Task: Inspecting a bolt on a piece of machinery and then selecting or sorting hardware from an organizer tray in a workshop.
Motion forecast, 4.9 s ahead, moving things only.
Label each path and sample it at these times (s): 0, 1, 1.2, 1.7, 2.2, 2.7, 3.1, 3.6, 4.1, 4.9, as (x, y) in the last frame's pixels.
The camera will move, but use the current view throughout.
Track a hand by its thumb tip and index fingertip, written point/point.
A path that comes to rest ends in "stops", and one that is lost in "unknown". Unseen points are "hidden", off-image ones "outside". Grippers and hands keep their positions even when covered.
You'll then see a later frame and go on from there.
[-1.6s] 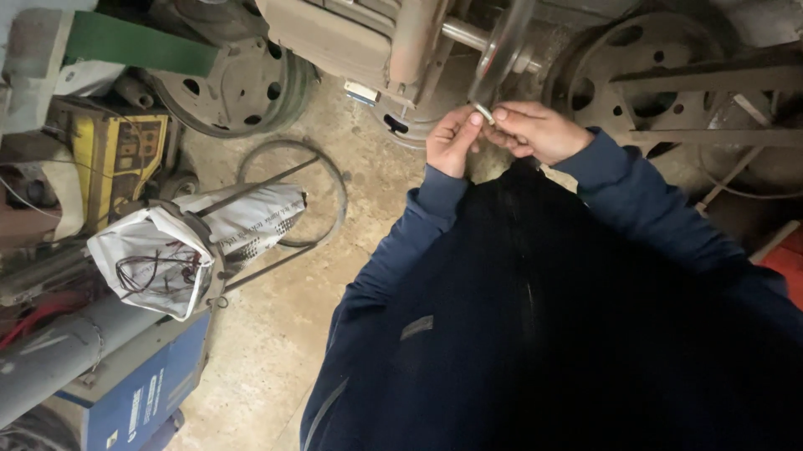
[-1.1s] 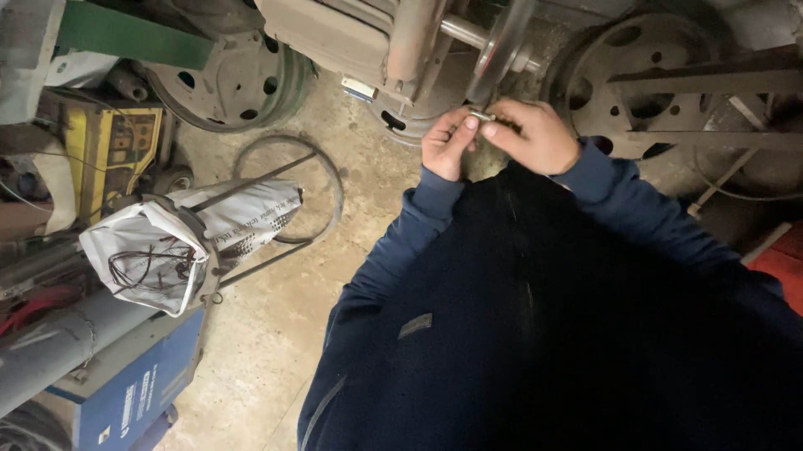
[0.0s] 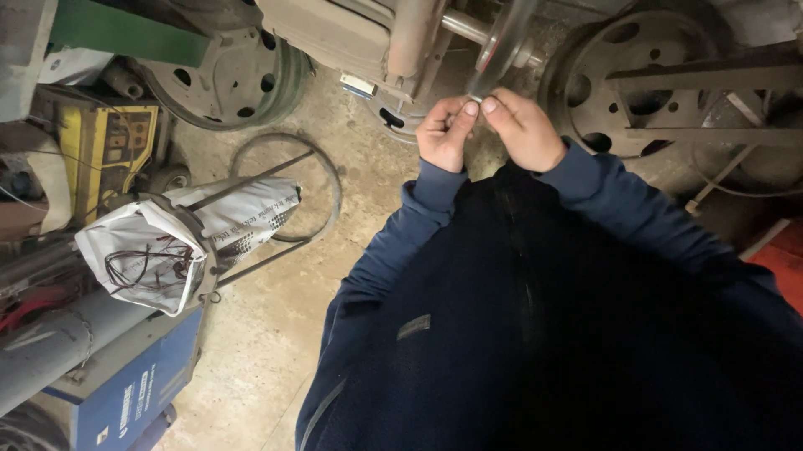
left hand: (473, 107)/(471, 103) (476, 113)/(474, 109) (478, 111)/(475, 109) (467, 126)/(468, 116) (473, 119)/(476, 116) (478, 117)/(475, 119) (476, 113)/(473, 115) (472, 112)/(468, 117) (472, 124)/(464, 114) (467, 109)/(461, 106)
right hand: (485, 102)/(490, 119) (486, 100)/(491, 126) (492, 96)/(502, 123) (485, 120)/(490, 133) (485, 121)/(493, 110) (494, 121)/(492, 112) (493, 112)/(489, 115) (493, 100)/(489, 120) (497, 104)/(498, 129) (476, 114)/(490, 108)

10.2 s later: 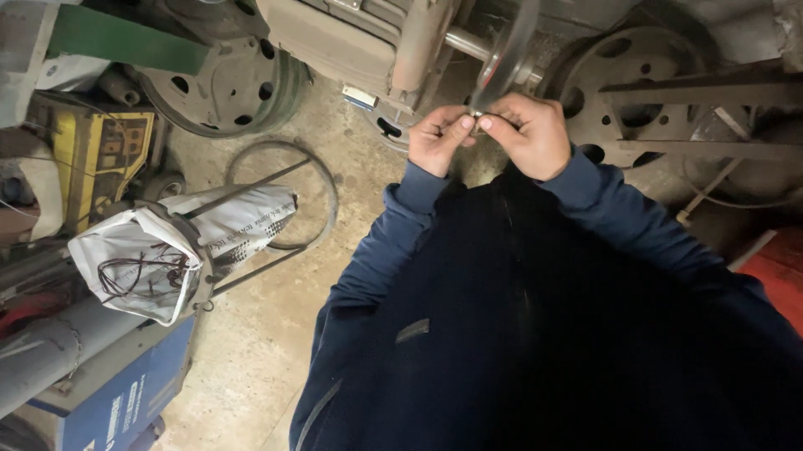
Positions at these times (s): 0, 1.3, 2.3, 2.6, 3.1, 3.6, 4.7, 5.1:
left hand: (468, 121)/(467, 111) (469, 120)/(467, 109) (468, 121)/(467, 110) (470, 121)/(470, 113) (467, 120)/(467, 113) (468, 121)/(468, 118) (464, 117)/(466, 129) (466, 112)/(469, 123)
right hand: (485, 121)/(491, 120) (486, 111)/(492, 131) stops

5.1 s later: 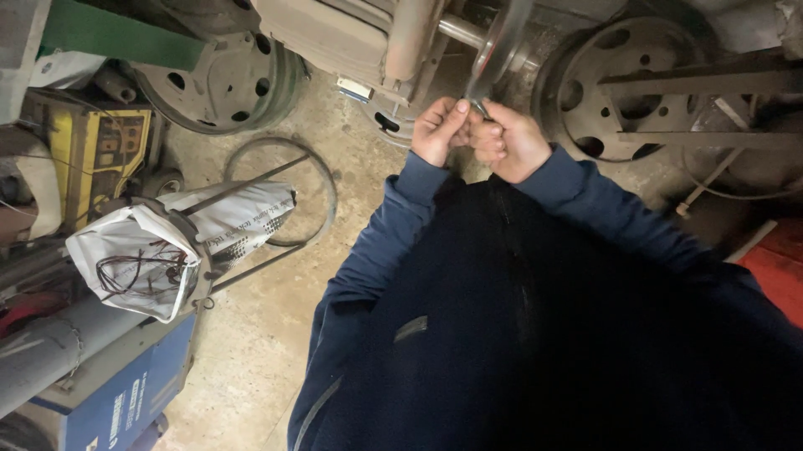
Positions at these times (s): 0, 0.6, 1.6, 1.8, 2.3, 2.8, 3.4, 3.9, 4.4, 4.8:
shiny silver hex bolt: (479, 109) (473, 107) (471, 109) (471, 108) (471, 110) (471, 111) (471, 113) (488, 183) (471, 123) (472, 109)
left hand: (462, 104)/(465, 115) (462, 101)/(463, 115) (478, 119)/(472, 93) (478, 120)/(470, 94) (478, 123)/(472, 96) (476, 125)/(470, 98) (480, 132)/(474, 112) (505, 197)/(497, 141) (480, 145)/(473, 122) (483, 129)/(477, 105)
right hand: (486, 100)/(477, 119) (482, 105)/(476, 122) (479, 105)/(461, 121) (477, 105)/(461, 122) (478, 105)/(463, 124) (482, 101)/(470, 124) (480, 106)/(469, 128) (477, 190)/(466, 179) (475, 127)/(469, 133) (479, 108)/(470, 120)

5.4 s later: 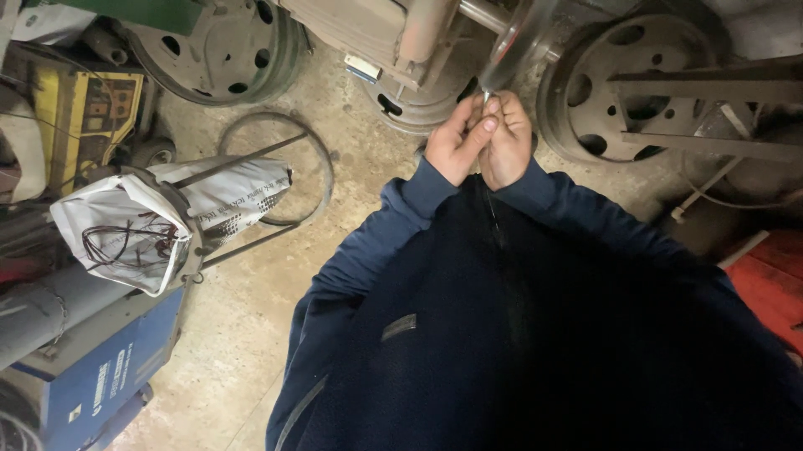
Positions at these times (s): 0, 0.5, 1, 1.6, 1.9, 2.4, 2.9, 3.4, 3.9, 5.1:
shiny silver hex bolt: (487, 98) (483, 162) (507, 171) (608, 219) (667, 227) (711, 248) (801, 239) outside outside hidden
dark rusty bolt: hidden hidden hidden hidden hidden hidden hidden outside (768, 293) (493, 211)
left hand: (494, 121)/(490, 93) (391, 123)/(423, 110) (353, 60)/(377, 71) (469, 123)/(481, 125) (640, 215)/(642, 187) (734, 257)/(742, 224) outside outside outside/(802, 264) (362, 79)/(388, 87)
right hand: (497, 100)/(484, 110) (474, 166)/(478, 154) (509, 179)/(510, 172) (614, 226)/(620, 218) (701, 244)/(713, 233) outside outside (799, 306)/outside (771, 300)/(776, 289) (504, 214)/(508, 205)

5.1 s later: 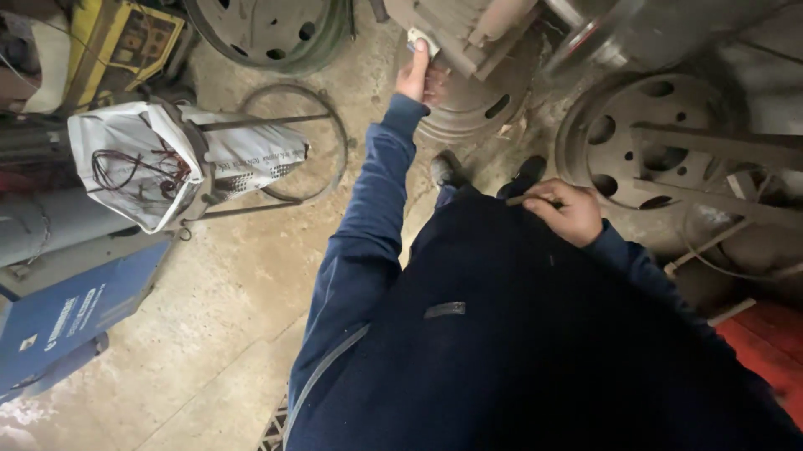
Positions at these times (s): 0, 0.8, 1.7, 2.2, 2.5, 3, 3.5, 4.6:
dark rusty bolt: (518, 200) (527, 130) (536, 89) (541, 85) (546, 82) (550, 81) (548, 83) (521, 93)
left hand: (418, 51)/(436, 69) (525, 143)/(519, 133) (545, 93)/(538, 91) (553, 89)/(546, 87) (554, 88)/(547, 86) (560, 86)/(552, 85) (556, 94)/(548, 88) (519, 103)/(512, 98)
right hand: (529, 205)/(534, 197) (539, 124)/(538, 125) (545, 85)/(550, 99) (551, 81)/(552, 89) (556, 77)/(556, 87) (560, 73)/(563, 88) (553, 88)/(551, 77) (525, 96)/(518, 95)

